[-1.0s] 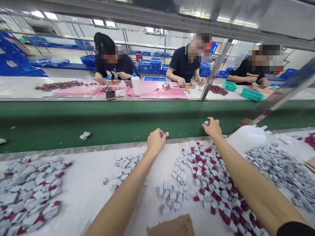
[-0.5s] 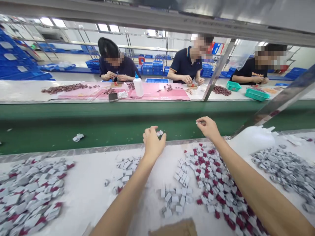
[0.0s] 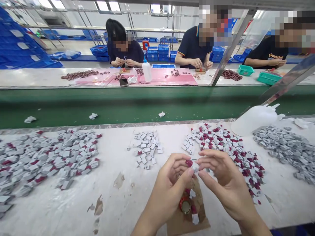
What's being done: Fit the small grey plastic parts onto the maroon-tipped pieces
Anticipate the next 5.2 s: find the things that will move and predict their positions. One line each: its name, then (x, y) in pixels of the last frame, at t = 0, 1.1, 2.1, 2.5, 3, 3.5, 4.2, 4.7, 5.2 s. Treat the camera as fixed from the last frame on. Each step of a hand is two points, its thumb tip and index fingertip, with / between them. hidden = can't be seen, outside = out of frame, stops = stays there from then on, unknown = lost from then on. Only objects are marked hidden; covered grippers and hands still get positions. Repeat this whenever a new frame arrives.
maroon-tipped grey piece: (192, 165) (198, 209) (206, 179) (203, 180) (211, 180) (202, 185) (198, 179) (175, 117) (164, 114)
maroon-tipped grey piece: hidden hidden hidden hidden (226, 128) (226, 128) (226, 128) (216, 112) (211, 106)
small grey plastic part: hidden hidden (196, 176) (197, 177) (189, 173) (196, 181) (195, 179) hidden hidden
left hand: (195, 166)/(192, 160) (175, 161)/(177, 160) (200, 178)/(200, 174) (201, 179)/(202, 177) (193, 174)/(192, 171) (200, 183)/(201, 181) (201, 182)/(201, 181) (174, 120)/(174, 118) (166, 117)/(164, 112)
right hand: (199, 168)/(200, 157) (207, 216)/(202, 218) (211, 179)/(209, 175) (209, 181)/(207, 177) (217, 181)/(214, 176) (211, 185)/(210, 181) (205, 181)/(201, 180) (217, 106)/(222, 102) (205, 103)/(208, 102)

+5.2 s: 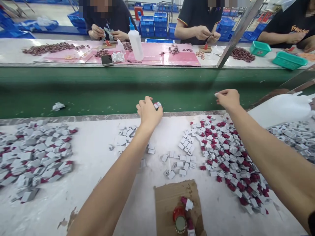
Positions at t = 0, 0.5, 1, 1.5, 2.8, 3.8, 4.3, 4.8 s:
maroon-tipped grey piece: (157, 105) outside stops
maroon-tipped grey piece: (217, 95) (193, 187) (201, 230) (199, 229) outside outside outside outside
small grey plastic part: hidden hidden hidden (164, 181) (190, 224) (161, 209) (181, 215) (195, 216)
left hand: (160, 109)/(156, 102) (197, 169)/(197, 165) (171, 180)/(173, 177) (169, 178)/(174, 176) (192, 226)/outside (161, 215)/(165, 203) (187, 221)/(186, 213) (203, 224)/(202, 214)
right hand: (210, 92)/(213, 90) (193, 175)/(189, 170) (203, 214)/(201, 201) (202, 215)/(201, 202) outside outside (211, 235)/(210, 227) (212, 224)/(211, 215)

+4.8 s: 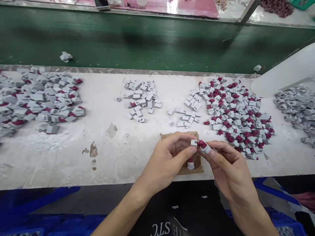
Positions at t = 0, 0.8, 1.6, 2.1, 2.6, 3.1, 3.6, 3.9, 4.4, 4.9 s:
maroon-tipped grey piece: (204, 147) (174, 66) (69, 28) stops
maroon-tipped grey piece: (257, 68) (257, 68) (217, 49) (194, 136) (188, 161) (188, 159) (208, 141) (206, 138) (196, 135) (148, 52)
maroon-tipped grey piece: hidden hidden hidden hidden hidden (280, 48) (280, 48) (280, 48) (280, 48) (237, 63)
small grey plastic part: hidden hidden hidden hidden (141, 121) (144, 129) (192, 135) (194, 136) (190, 136) hidden
left hand: (201, 145)/(200, 143) (171, 77)/(172, 77) (202, 81)/(209, 71) (194, 136)/(192, 139) (141, 124)/(144, 119) (145, 133)/(144, 128) (199, 136)/(196, 136) (201, 138)/(198, 136) (198, 139)/(197, 139) (152, 51)/(147, 59)
right hand: (208, 148)/(208, 144) (228, 78)/(228, 70) (216, 72)/(216, 63) (196, 142)/(192, 134) (194, 166)/(189, 163) (193, 164)/(190, 164) (212, 142)/(211, 139) (210, 142)/(209, 138) (197, 140)/(197, 141) (238, 58)/(240, 57)

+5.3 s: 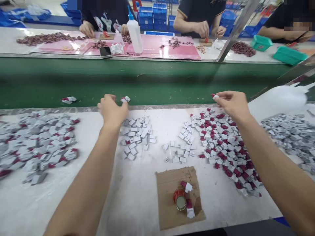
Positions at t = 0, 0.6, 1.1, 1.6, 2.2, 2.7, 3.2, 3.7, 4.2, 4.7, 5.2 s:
maroon-tipped grey piece: (215, 97) (188, 227) (190, 232) (198, 230) (199, 206) (193, 193) (137, 145) (99, 113) stops
maroon-tipped grey piece: hidden hidden hidden hidden hidden hidden (210, 137) (210, 156) (195, 191) (196, 204) (192, 214)
small grey plastic part: hidden hidden hidden (166, 181) (187, 183) (186, 176) hidden hidden hidden hidden hidden
left hand: (135, 96)/(129, 103) (148, 151)/(147, 149) (156, 175)/(160, 178) (173, 184)/(167, 179) (194, 188)/(192, 182) (191, 177)/(191, 174) unknown
right hand: (215, 100)/(215, 98) (199, 221)/(196, 220) (197, 219)/(192, 221) (203, 212)/(200, 207) (203, 191)/(201, 186) (196, 182)/(195, 178) (209, 135)/(208, 136) (215, 159)/(211, 150) (203, 191)/(197, 188) (203, 211)/(201, 208) (199, 220)/(195, 222)

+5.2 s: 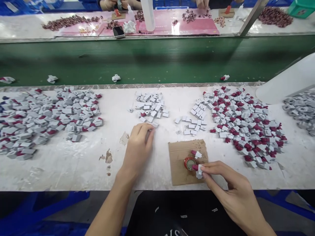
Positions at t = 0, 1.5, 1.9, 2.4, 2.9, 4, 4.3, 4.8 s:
maroon-tipped grey piece: (198, 168) (212, 141) (205, 148) (191, 137) (162, 75) (148, 69) stops
maroon-tipped grey piece: (225, 77) (225, 77) (225, 77) (225, 77) (176, 75) (195, 149) (200, 165) (197, 170)
small grey plastic part: hidden (198, 143) (198, 149) (190, 142) hidden hidden hidden hidden
small grey plastic part: hidden hidden hidden hidden hidden (157, 128) (157, 128) (172, 139)
left hand: (151, 132)/(155, 131) (206, 147)/(204, 143) (207, 154)/(203, 152) (200, 147)/(194, 145) (163, 82)/(164, 79) (195, 148)/(197, 146) (160, 134)/(163, 127) (172, 137)/(174, 137)
right hand: (204, 173)/(200, 173) (214, 144)/(212, 143) (207, 152)/(208, 152) (198, 143)/(199, 144) (172, 74)/(173, 71) (201, 152)/(196, 150) (208, 169)/(204, 169) (205, 173)/(198, 173)

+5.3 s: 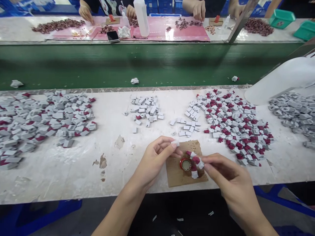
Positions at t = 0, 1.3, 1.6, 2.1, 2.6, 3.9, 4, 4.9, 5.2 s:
maroon-tipped grey piece: (198, 162) (195, 145) (194, 137) (174, 77) (143, 78) stops
maroon-tipped grey piece: (235, 79) (235, 79) (235, 79) (201, 77) (199, 78) (187, 164) (187, 164) (205, 141) (202, 141)
small grey plastic part: (175, 144) (190, 143) (190, 136) hidden hidden hidden hidden hidden hidden
small grey plastic part: hidden hidden hidden hidden hidden (153, 138) (161, 141) (193, 143) (193, 143)
left hand: (181, 143)/(180, 143) (195, 147)/(202, 145) (194, 140)/(200, 143) (172, 80)/(173, 78) (193, 81)/(195, 80) (155, 140)/(157, 137) (162, 143)/(163, 139) (200, 148)/(199, 142) (201, 148)/(199, 143)
right hand: (203, 163)/(201, 162) (200, 145)/(198, 144) (199, 138)/(196, 137) (198, 79)/(198, 73) (197, 79)/(196, 79) (198, 170)/(191, 170) (198, 170)/(191, 170) (208, 145)/(206, 142) (208, 145)/(205, 142)

